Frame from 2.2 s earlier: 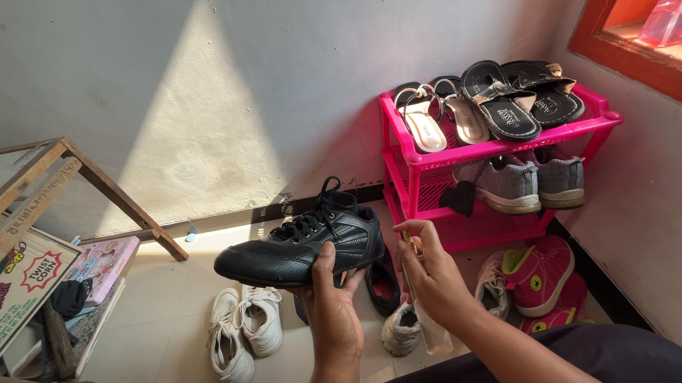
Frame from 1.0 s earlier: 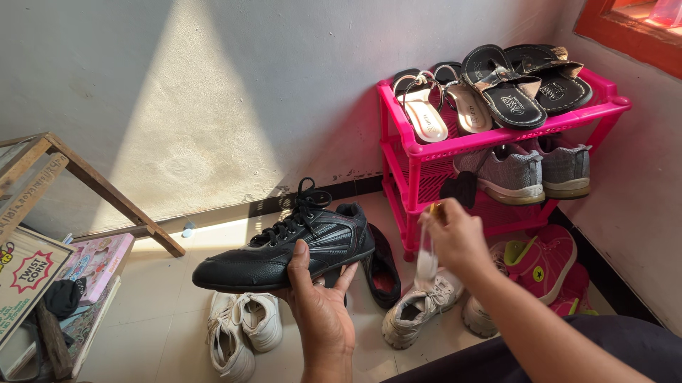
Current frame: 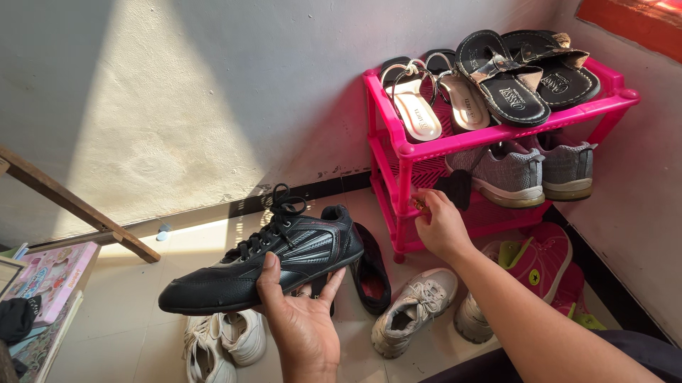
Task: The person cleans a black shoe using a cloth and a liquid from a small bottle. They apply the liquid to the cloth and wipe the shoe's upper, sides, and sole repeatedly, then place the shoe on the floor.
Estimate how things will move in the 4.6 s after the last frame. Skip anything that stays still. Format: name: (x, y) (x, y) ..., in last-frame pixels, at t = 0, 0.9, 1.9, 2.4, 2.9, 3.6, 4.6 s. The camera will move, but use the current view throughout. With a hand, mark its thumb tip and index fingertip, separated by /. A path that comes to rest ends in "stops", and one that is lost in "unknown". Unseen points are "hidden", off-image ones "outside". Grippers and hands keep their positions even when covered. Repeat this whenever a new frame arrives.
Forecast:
black lace-up shoe: (269, 264) (267, 258) (288, 265) (292, 260) (291, 262) (288, 262) (271, 266)
black cloth: (456, 187) (448, 187) (414, 257) (419, 238) (406, 245) (397, 257) (367, 277)
left hand: (270, 262)/(264, 247) (258, 253)/(273, 237) (276, 269)/(303, 245) (274, 265)/(305, 241) (281, 267)/(302, 244) (275, 273)/(306, 240) (277, 272)/(284, 246)
right hand: (422, 215)/(415, 197) (475, 187)/(482, 186) (438, 240)/(421, 240) (416, 237)/(414, 220) (398, 238)/(396, 216) (385, 245)/(375, 211) (377, 286)/(364, 239)

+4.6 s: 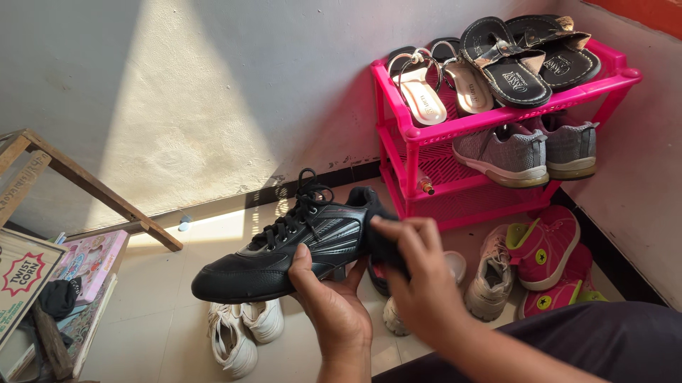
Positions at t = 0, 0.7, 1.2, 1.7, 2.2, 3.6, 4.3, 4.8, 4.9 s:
black lace-up shoe: (293, 249) (308, 243) (301, 246) (301, 243) (290, 250) (294, 256) (312, 245) (289, 251) (292, 247)
black cloth: (385, 242) (415, 217) (390, 228) (368, 250) (377, 252) (385, 245) (418, 218) (385, 241) (366, 263)
left hand: (299, 253)/(304, 232) (306, 247)/(315, 225) (315, 247)/(313, 231) (310, 244)/(310, 234) (292, 252)/(290, 237) (285, 264)/(307, 236) (286, 255)/(316, 230) (294, 250)/(294, 234) (306, 245)/(291, 240)
right hand: (393, 265)/(380, 221) (413, 220)/(405, 194) (406, 246)/(388, 206) (384, 277)/(361, 238) (383, 272)/(366, 233) (391, 268)/(376, 230) (417, 220)/(406, 189) (387, 263)/(376, 219) (375, 292)/(352, 245)

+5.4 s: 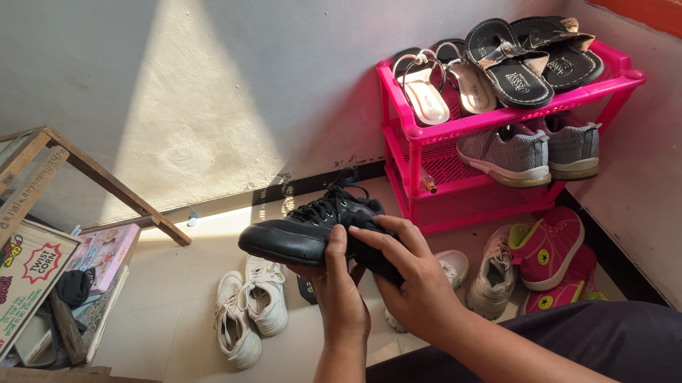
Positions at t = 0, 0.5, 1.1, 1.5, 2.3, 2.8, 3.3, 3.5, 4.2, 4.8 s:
black lace-up shoe: (312, 231) (310, 231) (304, 238) (306, 239) (275, 108) outside outside (195, 26) (244, 34) (289, 62)
black cloth: (373, 251) (368, 241) (373, 243) (387, 233) (449, 113) (487, 68) (452, 82) (417, 46) (368, 45) (384, 64)
left hand: (335, 230)/(302, 228) (338, 228)/(285, 228) (321, 237)/(281, 236) (308, 240)/(284, 240) (222, 107)/(303, 80) outside outside/(217, 15) outside/(177, 7) outside/(225, 56) (304, 17)/(282, 79)
right hand: (383, 275)/(358, 231) (381, 271)/(356, 228) (383, 274)/(360, 224) (394, 262)/(373, 214) (443, 116)/(438, 47) outside outside (386, 28)/outside (360, 82)/(346, 13) (382, 98)/(362, 23)

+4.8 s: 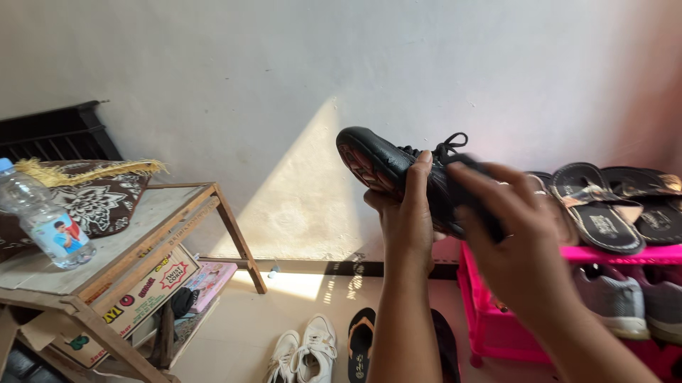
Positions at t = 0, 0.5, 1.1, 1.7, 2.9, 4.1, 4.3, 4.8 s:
black lace-up shoe: (405, 178) (402, 224) (413, 300) (426, 285) (385, 251) (415, 271) (380, 256) (369, 262)
black cloth: (470, 197) (478, 225) (432, 243) (447, 256) (469, 270) (486, 343) (487, 305) (440, 274)
left hand: (424, 160)/(394, 184) (414, 210)/(381, 197) (409, 312)/(397, 262) (403, 298)/(403, 244) (361, 246)/(381, 236) (361, 252)/(402, 242) (336, 247)/(369, 236) (347, 258)/(366, 251)
right hand: (465, 216)/(460, 172) (481, 242)/(464, 196) (446, 266)/(417, 235) (454, 265)/(421, 233) (470, 294)/(465, 251) (486, 265)/(454, 269) (486, 268)/(464, 244) (438, 304)/(426, 272)

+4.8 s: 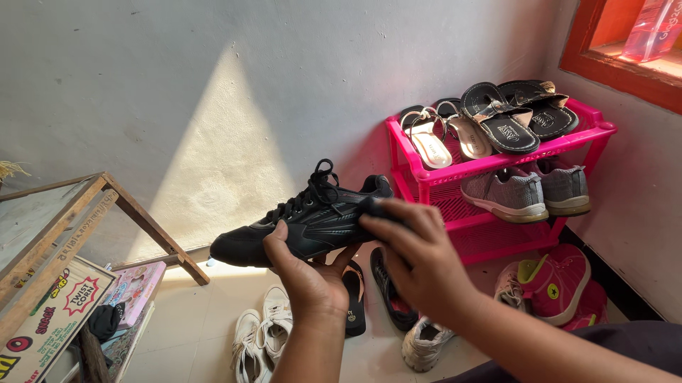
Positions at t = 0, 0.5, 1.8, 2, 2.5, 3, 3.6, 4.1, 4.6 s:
black lace-up shoe: (305, 226) (312, 222) (320, 223) (316, 222) (306, 225) (296, 225) (307, 231) (310, 228) (348, 229)
black cloth: (380, 216) (410, 203) (379, 233) (373, 230) (353, 248) (368, 224) (405, 226) (405, 222) (438, 267)
left hand: (279, 228)/(299, 214) (296, 218)/(293, 213) (336, 209)/(290, 209) (323, 208)/(289, 208) (308, 210)/(284, 222) (279, 214)/(272, 230) (264, 222)/(276, 220) (268, 221)/(292, 214) (273, 223)/(326, 206)
right hand: (385, 247)/(367, 218) (408, 213)/(395, 183) (383, 246)/(368, 217) (377, 246)/(360, 216) (356, 277)/(341, 246) (375, 255)/(366, 227) (398, 218)/(390, 197) (401, 212)/(394, 192) (416, 211)/(395, 224)

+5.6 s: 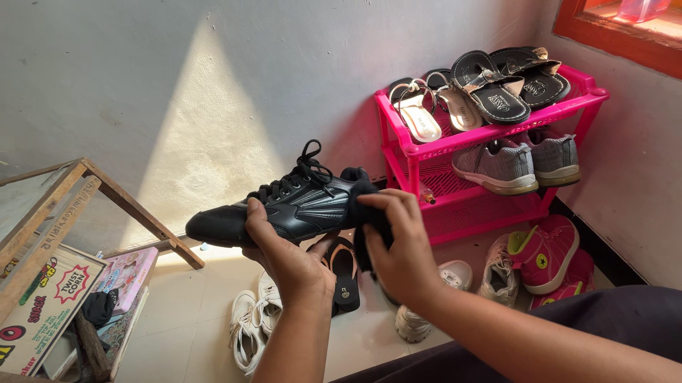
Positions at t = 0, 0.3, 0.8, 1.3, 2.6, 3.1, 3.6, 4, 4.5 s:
black lace-up shoe: (283, 212) (292, 213) (310, 204) (306, 202) (287, 209) (303, 207) (329, 220) (360, 220) (371, 240)
black cloth: (369, 217) (354, 241) (394, 188) (380, 214) (362, 208) (405, 228) (391, 231) (412, 217) (440, 158)
left hand: (254, 205)/(250, 217) (282, 204)/(267, 217) (329, 198)/(276, 187) (310, 191)/(273, 182) (256, 199)/(255, 203) (234, 197)/(279, 192) (285, 201)/(323, 184) (325, 182)/(364, 179) (384, 206)/(376, 205)
right hand: (370, 226)/(365, 199) (351, 248)/(348, 214) (400, 200)/(393, 172) (386, 228)/(376, 204) (370, 235)/(355, 207) (394, 196)/(392, 181) (388, 218)/(380, 192) (410, 201)/(388, 185) (436, 161)/(427, 131)

